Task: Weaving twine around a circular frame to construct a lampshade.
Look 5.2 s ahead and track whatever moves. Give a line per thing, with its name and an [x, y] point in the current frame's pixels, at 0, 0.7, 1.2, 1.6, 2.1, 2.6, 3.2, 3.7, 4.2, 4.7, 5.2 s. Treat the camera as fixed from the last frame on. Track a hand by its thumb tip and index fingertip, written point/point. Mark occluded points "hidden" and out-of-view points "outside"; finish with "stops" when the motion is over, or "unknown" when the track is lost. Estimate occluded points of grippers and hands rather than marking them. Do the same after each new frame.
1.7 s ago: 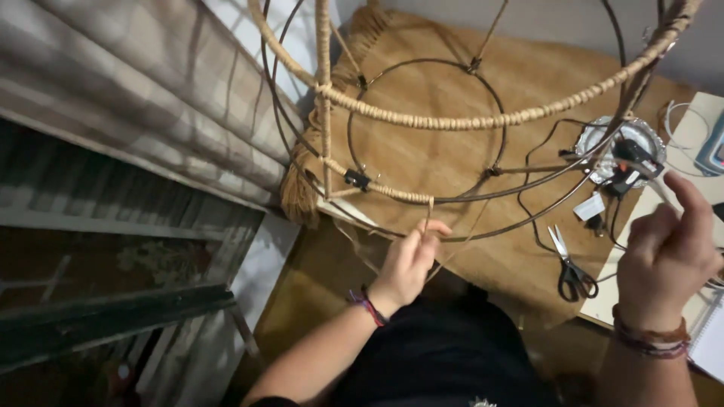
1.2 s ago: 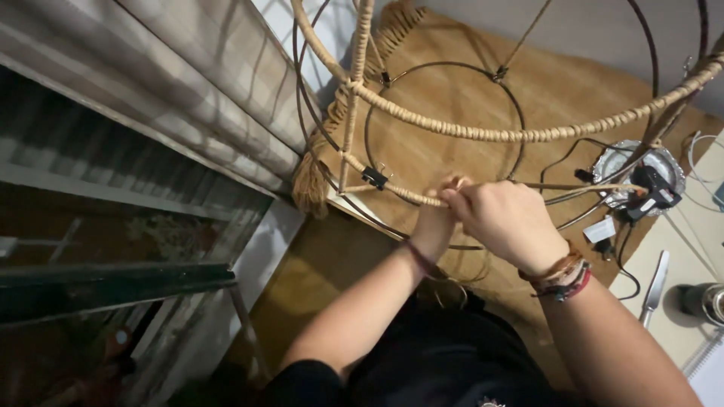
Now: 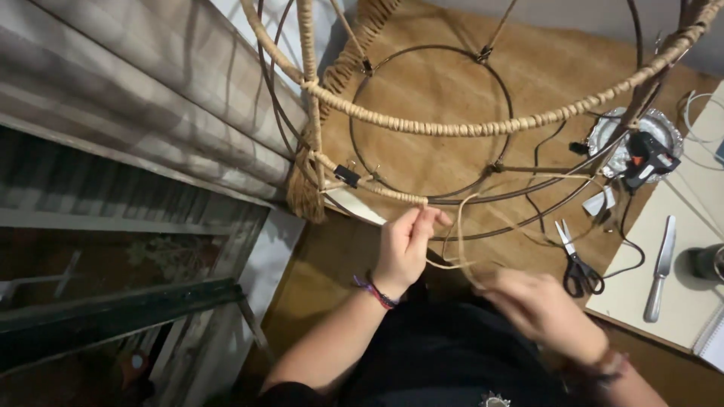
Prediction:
tan twine strand: [462, 237] [436, 228] [457, 235] [449, 250] [488, 238] [523, 188] [447, 210] [476, 230] [508, 225] [521, 194] [522, 185]
left hand: [428, 214]/[445, 231] [454, 231]/[464, 235] [478, 251]/[446, 264] [450, 240]/[448, 258] [441, 241]/[413, 268] [414, 229]/[430, 238] [444, 164]/[449, 155] [433, 214]/[456, 214] [433, 214]/[436, 225] [424, 220]/[439, 233] [442, 164]/[438, 156]
right hand: [490, 301]/[481, 293] [534, 258]/[519, 266] [504, 300]/[510, 298] [444, 225]/[446, 219] [647, 218]/[653, 192] [592, 246]/[588, 245] [433, 182]/[439, 189] [516, 286]/[508, 307] unknown

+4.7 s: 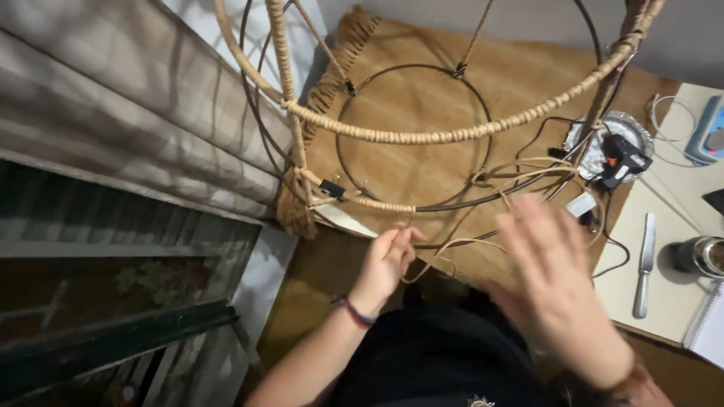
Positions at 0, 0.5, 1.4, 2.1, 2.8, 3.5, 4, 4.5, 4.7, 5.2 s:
tan twine strand: [498, 198] [496, 189] [537, 230] [514, 258] [529, 185] [487, 207] [523, 192] [531, 183] [528, 184] [504, 194]
left hand: [407, 228]/[424, 240] [422, 173]/[418, 166] [418, 225]/[426, 226] [419, 219]/[421, 242] [416, 213]/[435, 222] [405, 223]/[442, 219] [419, 225]/[431, 224] [428, 165]/[430, 170] [426, 161]/[428, 157] [425, 220]/[445, 219]
right hand: [488, 278]/[504, 216] [424, 199]/[421, 200] [655, 228]/[655, 219] [527, 300]/[541, 296] [431, 193]/[429, 193] [475, 295]/[466, 299] [638, 231]/[639, 203] [442, 203]/[440, 202] [430, 197]/[431, 199] [463, 280]/[454, 292]

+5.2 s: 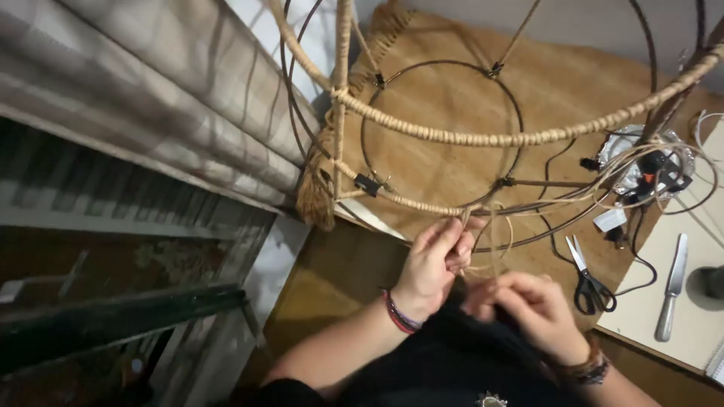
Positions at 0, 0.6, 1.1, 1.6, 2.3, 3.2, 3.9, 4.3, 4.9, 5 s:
tan twine strand: [549, 203] [592, 203] [580, 193] [589, 191] [579, 198] [587, 195] [578, 199] [585, 190] [564, 201] [558, 206]
left hand: [459, 224]/[480, 224] [458, 221]/[473, 228] [457, 223]/[471, 236] [467, 181]/[471, 189] [462, 227]/[484, 228] [466, 186]/[463, 165] [468, 226]/[488, 229] [468, 213]/[480, 226] [450, 226]/[471, 224] [465, 235]/[500, 226]
right hand: [498, 289]/[487, 301] outside [618, 293]/[602, 306] [467, 204]/[478, 208] [658, 271]/[651, 275] [498, 212]/[490, 214] [625, 243]/[610, 257] [558, 219]/[556, 216] [548, 261]/[534, 274] [548, 267]/[538, 284]

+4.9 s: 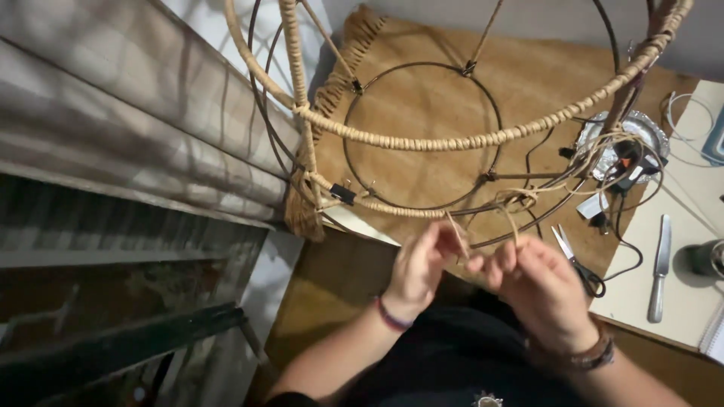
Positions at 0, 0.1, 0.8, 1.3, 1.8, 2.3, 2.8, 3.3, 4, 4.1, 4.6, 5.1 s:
wire lampshade frame: [436, 129] [436, 129] [436, 129] [436, 129] [436, 129] [436, 129] [436, 129] [436, 129] [453, 124] [459, 115] [483, 109] [479, 126]
tan twine strand: [532, 194] [526, 200] [551, 184] [525, 195] [513, 196] [518, 199] [557, 184] [564, 181] [533, 222] [519, 223] [472, 227] [476, 222]
black binder clip: [343, 193] [343, 193] [343, 193] [343, 193] [343, 193] [341, 194] [453, 198] [452, 213] [472, 237] stops
left hand: [427, 227]/[449, 224] [440, 235]/[473, 224] [449, 193]/[457, 202] [439, 213]/[456, 221] [445, 220]/[455, 224] [442, 220]/[447, 224] [454, 217]/[459, 231] [461, 223]/[452, 228] [495, 268]/[489, 266] [488, 268]/[488, 254] [419, 252]/[411, 251] [434, 221]/[449, 208]
right hand: [519, 255]/[506, 269] [523, 260]/[515, 278] [453, 198]/[464, 215] [473, 259]/[472, 250] [470, 242]/[471, 245] [332, 200]/[350, 190] [450, 200]/[460, 188] [446, 223]/[452, 196] [507, 184]/[549, 156] [494, 186]/[538, 159] [439, 149]/[482, 155] [499, 226]/[507, 219]

